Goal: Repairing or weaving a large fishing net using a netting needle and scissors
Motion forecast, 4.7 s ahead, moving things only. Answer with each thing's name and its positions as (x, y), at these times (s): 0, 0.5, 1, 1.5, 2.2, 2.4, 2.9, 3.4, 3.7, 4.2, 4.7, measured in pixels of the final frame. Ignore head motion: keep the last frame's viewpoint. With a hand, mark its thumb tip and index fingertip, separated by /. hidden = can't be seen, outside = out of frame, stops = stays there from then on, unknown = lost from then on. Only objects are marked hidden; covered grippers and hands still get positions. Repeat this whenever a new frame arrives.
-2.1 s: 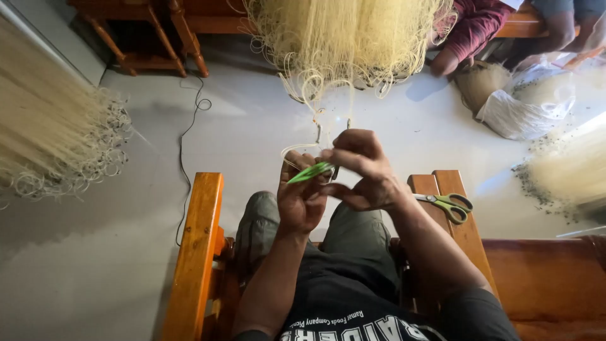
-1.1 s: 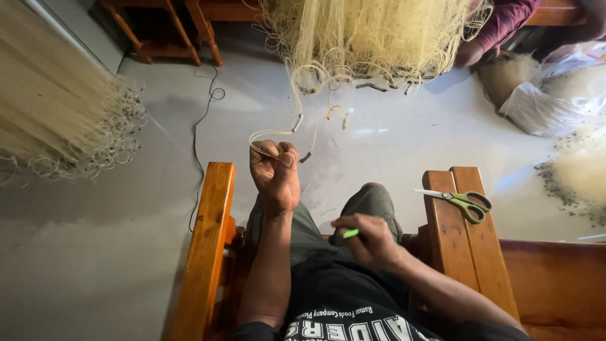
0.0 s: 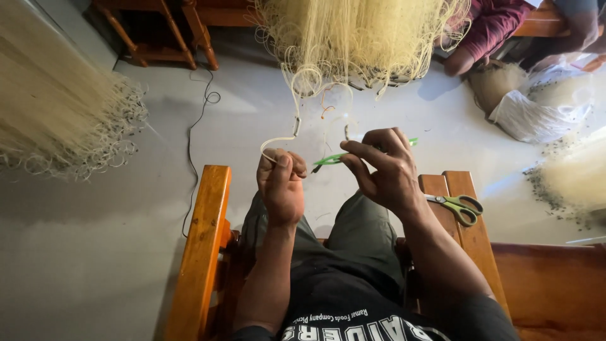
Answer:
green netting needle: (355, 154) (302, 172) (382, 162) (335, 252) (354, 228) (358, 227) (358, 237) (340, 243) (359, 187) (352, 188) (352, 191)
pale net edge cord with sinkers: (282, 152) (298, 144) (277, 144) (290, 145) (289, 154) (292, 154) (299, 154) (309, 153) (317, 162) (320, 166) (321, 169)
left hand: (287, 157)/(287, 169) (303, 163)/(302, 160) (276, 150)/(279, 159) (309, 153)/(291, 159) (292, 178)/(290, 171) (303, 180)/(295, 171) (316, 177)/(309, 170) (335, 197)/(315, 172) (350, 219)/(326, 183) (351, 235)/(330, 191) (352, 242)/(333, 196)
right hand: (343, 157)/(345, 148) (310, 169)/(309, 152) (368, 177)/(367, 167) (343, 243)/(325, 240) (346, 225)/(335, 219) (349, 221)/(339, 216) (345, 233)/(337, 225) (357, 262)/(328, 230) (366, 191)/(362, 181) (360, 190)/(356, 183) (362, 193)/(357, 187)

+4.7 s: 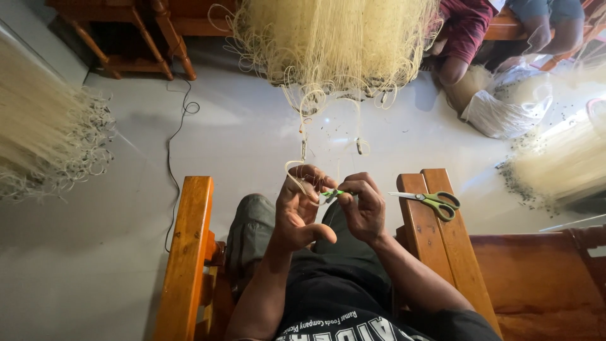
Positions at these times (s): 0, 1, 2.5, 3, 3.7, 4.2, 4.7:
green netting needle: (333, 194) (340, 196) (322, 193) (376, 188) (340, 182) (341, 183) (339, 211)
pale net edge cord with sinkers: (301, 173) (309, 169) (281, 170) (297, 168) (299, 172) (296, 175) (304, 172)
left hand: (336, 243)/(315, 200) (327, 240)/(320, 195) (329, 196)/(287, 188) (327, 199)/(300, 190) (324, 198)/(315, 191) (321, 198)/(305, 196) (311, 195)/(310, 190)
right hand: (342, 195)/(337, 190) (335, 202)/(331, 181) (325, 206)/(314, 200) (382, 196)/(370, 185) (321, 184)/(316, 188) (321, 187)/(318, 191) (320, 210)/(316, 211)

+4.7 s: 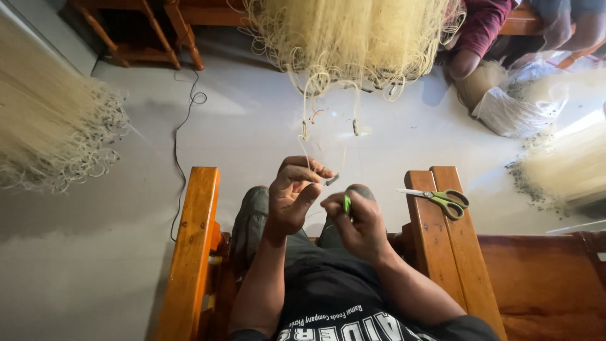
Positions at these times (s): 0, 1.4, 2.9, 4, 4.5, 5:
green netting needle: (347, 204) (358, 215) (352, 205) (355, 240) (425, 195) (359, 248)
pale net edge cord with sinkers: (312, 163) (310, 161) (295, 156) (287, 158) (284, 159) (277, 158)
left hand: (319, 187)/(318, 182) (316, 182)/(316, 180) (302, 175)/(303, 175) (296, 177)/(292, 177) (296, 177)/(294, 178) (286, 174)/(285, 176)
right hand: (327, 203)/(324, 203) (345, 227)/(355, 186) (347, 225)/(343, 215) (345, 241)/(336, 242) (396, 202)/(384, 202) (343, 255)/(338, 259)

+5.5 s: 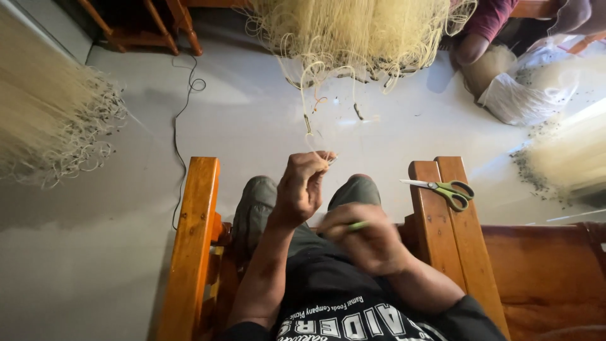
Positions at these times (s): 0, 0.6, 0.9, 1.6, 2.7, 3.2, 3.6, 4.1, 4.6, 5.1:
green netting needle: (357, 226) (360, 145) (356, 142) (406, 237) (342, 183) (366, 157) (342, 144) (352, 131) (472, 168) (360, 196)
pale net edge cord with sinkers: (313, 147) (300, 145) (305, 144) (316, 130) (301, 133) (292, 135) (293, 138) (322, 124) (310, 116) (306, 129)
left hand: (324, 167)/(326, 167) (310, 160)/(286, 145) (314, 162)/(286, 153) (324, 140)/(299, 146) (307, 153)/(305, 146) (305, 157)/(300, 151) (308, 161)/(300, 156) (344, 150)/(336, 144) (325, 135)/(321, 136) (324, 147)/(311, 147)
right hand: (335, 234)/(323, 231) (350, 145)/(354, 139) (344, 140)/(349, 138) (346, 181)/(353, 179) (335, 192)/(336, 201) (379, 161)/(364, 148) (353, 148)/(352, 137) (354, 144)/(370, 109) (454, 167)/(432, 171) (359, 200)/(348, 196)

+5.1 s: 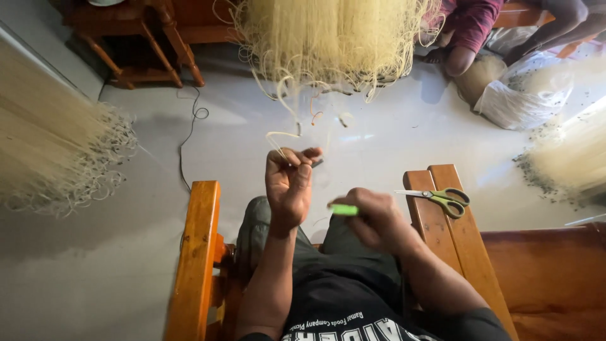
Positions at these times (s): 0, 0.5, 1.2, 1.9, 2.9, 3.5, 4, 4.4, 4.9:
green netting needle: (345, 209) (366, 183) (367, 167) (346, 237) (340, 180) (466, 232) (336, 220) (323, 231) (409, 204)
pale net edge cord with sinkers: (290, 150) (295, 155) (306, 160) (298, 162) (299, 163) (308, 160) (286, 162) (290, 164) (297, 165)
left hand: (308, 165)/(296, 167) (313, 173)/(301, 171) (326, 172)/(317, 176) (317, 180)/(306, 177) (318, 184)/(304, 181) (327, 181)/(315, 179) (306, 181)/(293, 179) (312, 186)/(300, 182) (320, 183)/(307, 186)
right hand: (344, 213)/(333, 210) (353, 189)/(347, 186) (341, 168)/(340, 164) (334, 228)/(325, 212) (350, 182)/(348, 179) (398, 179)/(439, 193) (348, 221)/(330, 212) (339, 228)/(319, 223) (377, 206)/(367, 200)

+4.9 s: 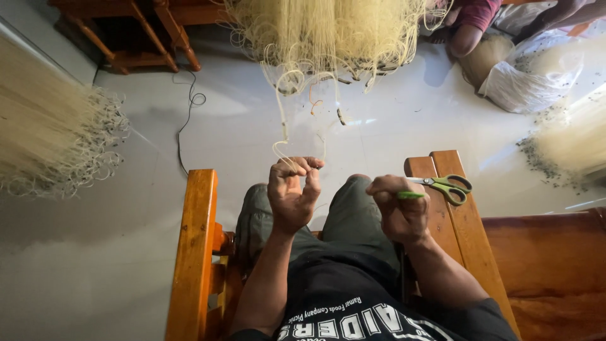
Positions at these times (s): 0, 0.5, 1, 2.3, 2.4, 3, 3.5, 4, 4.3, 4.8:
green netting needle: (409, 195) (344, 237) (332, 156) (441, 205) (458, 177) (346, 215) (348, 217) (324, 146) (322, 148) (320, 165)
pale net edge cord with sinkers: (293, 154) (285, 151) (277, 148) (293, 139) (288, 138) (283, 145) (283, 146) (269, 142) (275, 141) (297, 137)
left hand: (317, 173)/(303, 176) (327, 170)/(300, 170) (300, 155)/(296, 170) (317, 148)/(311, 159) (311, 148)/(305, 158) (315, 152)/(291, 165) (321, 160)/(296, 167) (290, 147)/(282, 164) (293, 148)/(281, 162) (328, 160)/(314, 159)
right hand: (375, 197)/(366, 190) (361, 248)/(329, 218) (346, 150)/(351, 149) (400, 196)/(372, 182) (457, 194)/(424, 173) (351, 217)/(346, 214) (346, 236)/(326, 208) (348, 143)/(340, 144) (337, 138)/(334, 138) (325, 173)/(322, 152)

